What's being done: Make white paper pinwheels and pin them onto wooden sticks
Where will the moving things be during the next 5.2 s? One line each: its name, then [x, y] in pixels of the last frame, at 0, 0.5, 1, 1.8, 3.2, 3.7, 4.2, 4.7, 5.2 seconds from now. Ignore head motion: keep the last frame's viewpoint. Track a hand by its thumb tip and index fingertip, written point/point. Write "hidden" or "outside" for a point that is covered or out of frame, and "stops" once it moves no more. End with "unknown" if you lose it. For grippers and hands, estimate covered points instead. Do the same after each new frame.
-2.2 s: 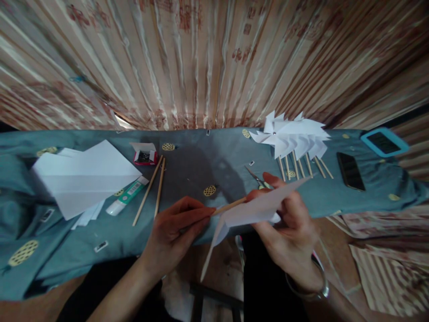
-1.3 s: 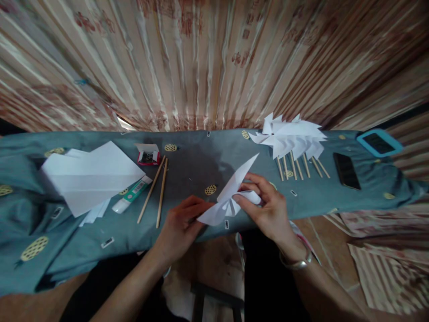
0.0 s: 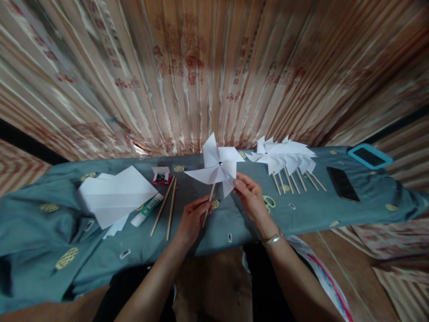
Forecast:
right hand: [233, 181]/[232, 175] [229, 185]/[227, 182] [226, 188]/[224, 185] [253, 172]/[254, 167] [233, 187]/[235, 179] [229, 190]/[231, 181] [248, 177]/[250, 171] [245, 178]/[249, 170] [236, 184]/[239, 175]

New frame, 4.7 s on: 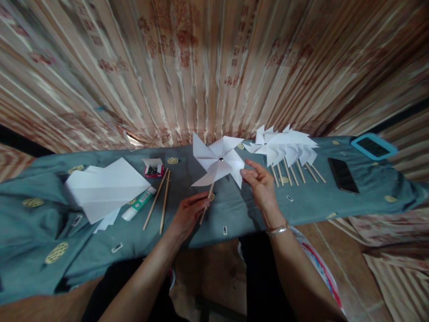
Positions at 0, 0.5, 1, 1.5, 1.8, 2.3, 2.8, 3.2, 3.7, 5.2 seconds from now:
right hand: [241, 171]/[245, 162] [231, 177]/[234, 168] [221, 183]/[224, 172] [229, 179]/[227, 174] [255, 162]/[252, 161] [245, 171]/[248, 162] [232, 180]/[235, 170] [223, 184]/[225, 175] [216, 188]/[219, 177] [234, 177]/[228, 174]

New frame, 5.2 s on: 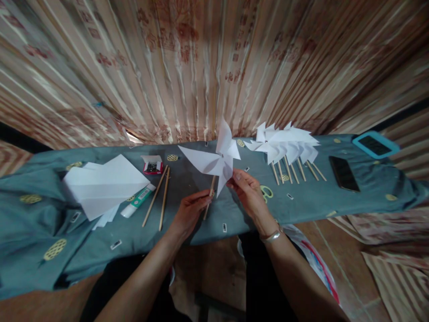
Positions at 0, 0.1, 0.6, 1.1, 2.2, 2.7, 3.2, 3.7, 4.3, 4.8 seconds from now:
white paper pinwheel on a wooden stick: [220, 160] [221, 160] [223, 160] [231, 161] [214, 181] [213, 189] [215, 192] [216, 194] [227, 196] [238, 201]
left hand: [214, 199]/[212, 192] [214, 199]/[212, 192] [214, 199]/[212, 192] [213, 199]/[214, 194] [205, 198]/[209, 190] [208, 199]/[208, 190] [213, 204]/[207, 193] [217, 209]/[212, 193] [205, 205]/[207, 205] [210, 213]/[210, 218]
right hand: [234, 174]/[228, 171] [235, 174]/[228, 171] [236, 173]/[229, 172] [235, 176]/[230, 171] [227, 181]/[229, 175] [221, 193]/[220, 185] [221, 195]/[223, 190] [220, 201]/[221, 198] [243, 205]/[233, 194] [255, 206]/[245, 189]

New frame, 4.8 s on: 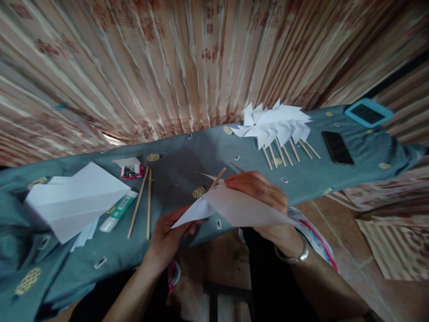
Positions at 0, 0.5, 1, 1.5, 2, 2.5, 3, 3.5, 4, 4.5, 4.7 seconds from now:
white paper pinwheel on a wooden stick: [224, 200] [227, 202] [231, 202] [233, 204] [233, 210] [233, 215] [232, 210] [233, 214] stops
left hand: [197, 216]/[198, 220] [194, 213]/[198, 215] [191, 215]/[194, 214] [182, 218]/[190, 215] [174, 225]/[183, 217] [172, 230]/[184, 220] [174, 227]/[182, 220] stops
right hand: [241, 207]/[227, 188] [238, 207]/[229, 192] [239, 203]/[229, 193] [237, 202]/[233, 195] [233, 207]/[227, 187] [232, 208]/[222, 197] [235, 207]/[233, 201] [241, 209]/[232, 205] [239, 222]/[228, 202] unknown

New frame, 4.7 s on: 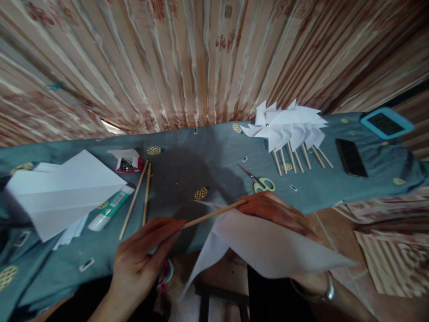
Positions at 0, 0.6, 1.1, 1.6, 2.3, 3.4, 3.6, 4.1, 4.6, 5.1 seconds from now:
white paper pinwheel on a wooden stick: [241, 228] [239, 228] [240, 225] [238, 215] [235, 219] [207, 226] [206, 226] stops
left hand: [175, 235]/[186, 226] [178, 237]/[188, 227] [177, 237]/[191, 229] [173, 242]/[189, 227] [194, 252]/[202, 242] [211, 286]/[209, 267] [210, 283]/[213, 276] [209, 278]/[212, 286] [209, 274]/[213, 286] [210, 278]/[212, 279]
right hand: [254, 231]/[238, 214] [251, 221]/[234, 217] [245, 226]/[235, 217] [244, 215]/[235, 211] [235, 218]/[236, 210] [210, 221]/[210, 215] [210, 221]/[211, 216] [210, 222]/[210, 219] [210, 220]/[209, 218] [208, 225]/[212, 221]

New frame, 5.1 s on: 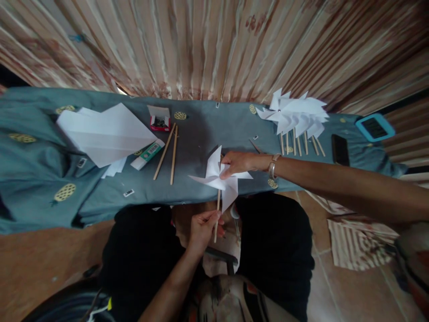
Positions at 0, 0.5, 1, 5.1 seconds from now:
white paper pinwheel on a wooden stick: [220, 178] [220, 179] [220, 181] [224, 199]
left hand: [224, 210]/[223, 217] [226, 210]/[224, 215] [223, 209]/[224, 214] [217, 223]/[219, 224]

